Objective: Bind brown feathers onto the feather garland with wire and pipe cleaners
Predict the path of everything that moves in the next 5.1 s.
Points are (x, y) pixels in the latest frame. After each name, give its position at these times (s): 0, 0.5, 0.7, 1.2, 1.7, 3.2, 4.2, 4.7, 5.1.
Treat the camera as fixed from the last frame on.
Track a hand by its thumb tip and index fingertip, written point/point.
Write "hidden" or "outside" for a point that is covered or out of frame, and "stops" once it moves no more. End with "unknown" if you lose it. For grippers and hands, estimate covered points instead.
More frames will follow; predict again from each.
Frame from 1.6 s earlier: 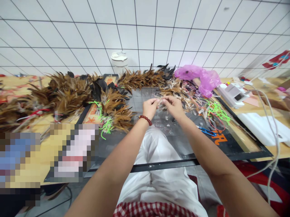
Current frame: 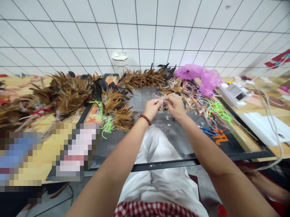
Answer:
small bunch of brown feathers: (162, 103) (152, 99) (152, 100) (161, 102) (160, 101) (160, 102) (164, 104) (154, 100) (155, 99)
left hand: (165, 100)/(163, 105) (152, 94)/(154, 97) (152, 95)/(154, 97) (161, 98)/(162, 101) (159, 97)/(160, 99) (163, 97)/(161, 102) (168, 101)/(165, 105) (156, 94)/(156, 97) (157, 95)/(158, 97)
right hand: (166, 100)/(162, 102) (163, 107)/(159, 105) (163, 106)/(161, 107) (164, 97)/(165, 98) (165, 96)/(165, 98) (166, 101)/(159, 97) (165, 98)/(164, 102) (168, 102)/(167, 103) (172, 94)/(174, 96)

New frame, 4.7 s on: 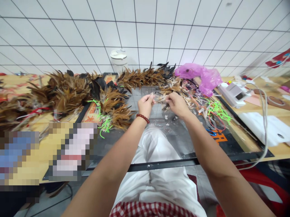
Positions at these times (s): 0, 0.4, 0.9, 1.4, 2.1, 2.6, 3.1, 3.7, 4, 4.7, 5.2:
small bunch of brown feathers: (153, 99) (154, 99) (162, 102) (153, 100) (152, 100) (152, 101) (160, 101) (158, 101) (161, 104) stops
left hand: (155, 94)/(155, 97) (156, 94)/(156, 97) (166, 99)/(163, 104) (156, 94)/(155, 97) (153, 93)/(153, 97) (154, 93)/(154, 97) (162, 97)/(162, 99) (160, 97)/(160, 100) (165, 98)/(164, 103) (166, 101)/(163, 107) (164, 101)/(163, 107)
right hand: (167, 101)/(166, 103) (171, 94)/(173, 96) (167, 95)/(166, 96) (170, 98)/(169, 98) (168, 99)/(164, 99) (162, 102)/(164, 104) (162, 101)/(162, 104) (164, 98)/(165, 100) (163, 99)/(163, 101) (163, 100)/(160, 97) (164, 98)/(163, 101)

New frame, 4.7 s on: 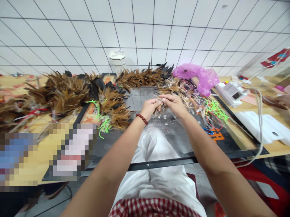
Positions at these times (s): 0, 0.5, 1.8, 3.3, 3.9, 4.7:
small bunch of brown feathers: (160, 104) (159, 105) (153, 101) (156, 100) (155, 100) (147, 99)
left hand: (164, 101)/(162, 107) (162, 101)/(161, 107) (154, 96)/(155, 98) (158, 94)/(158, 98) (157, 96)/(156, 102) (149, 92)/(150, 96)
right hand: (161, 100)/(159, 97) (162, 99)/(161, 101) (152, 102)/(157, 101) (158, 94)/(158, 96) (160, 97)/(153, 91) (161, 105)/(157, 107)

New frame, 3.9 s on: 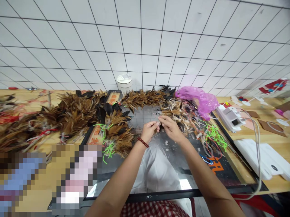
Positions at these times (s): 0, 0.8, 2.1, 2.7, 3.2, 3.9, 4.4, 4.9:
small bunch of brown feathers: (158, 126) (151, 124) (157, 126) (159, 130) (161, 129) (155, 127) (155, 127) (158, 128)
left hand: (161, 123)/(159, 127) (153, 119)/(154, 121) (159, 122)/(158, 124) (163, 125)/(162, 129) (164, 127)/(164, 131) (157, 121)/(157, 124) (157, 121)/(157, 124) (161, 124)/(161, 126)
right hand: (164, 124)/(157, 118) (163, 129)/(160, 130) (162, 123)/(162, 125) (162, 124)/(159, 121) (161, 123)/(162, 126) (171, 129)/(167, 128) (162, 124)/(162, 122) (161, 124)/(160, 126)

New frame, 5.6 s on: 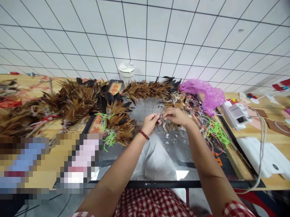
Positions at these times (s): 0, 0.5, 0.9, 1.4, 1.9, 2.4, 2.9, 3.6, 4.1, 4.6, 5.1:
left hand: (161, 115)/(161, 117) (157, 112)/(157, 114) (156, 111)/(156, 113) (158, 112)/(157, 115) (161, 115)/(161, 118) (158, 113)/(157, 118) (161, 114)/(160, 117) (162, 116)/(160, 121) (161, 114)/(160, 118) (156, 111)/(156, 115) (154, 110)/(154, 114)
right hand: (164, 118)/(162, 119) (164, 111)/(165, 112) (158, 116)/(160, 114) (159, 113)/(160, 113) (162, 112)/(161, 112) (160, 113)/(158, 113) (162, 113)/(163, 116) (161, 115)/(158, 112) (162, 110)/(162, 112) (164, 114)/(163, 114) (156, 115)/(158, 115)

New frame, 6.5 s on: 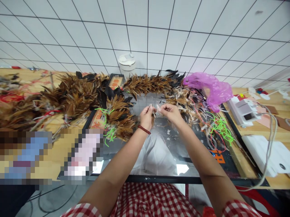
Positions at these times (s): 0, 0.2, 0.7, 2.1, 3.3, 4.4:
left hand: (153, 104)/(153, 108) (156, 106)/(155, 108) (159, 107)/(159, 110) (160, 108)/(160, 110) (161, 108)/(161, 114) unknown
right hand: (158, 110)/(160, 112) (154, 111)/(157, 113) (159, 109)/(159, 106) (167, 109)/(164, 111) (163, 108)/(160, 109) (168, 111)/(168, 114)

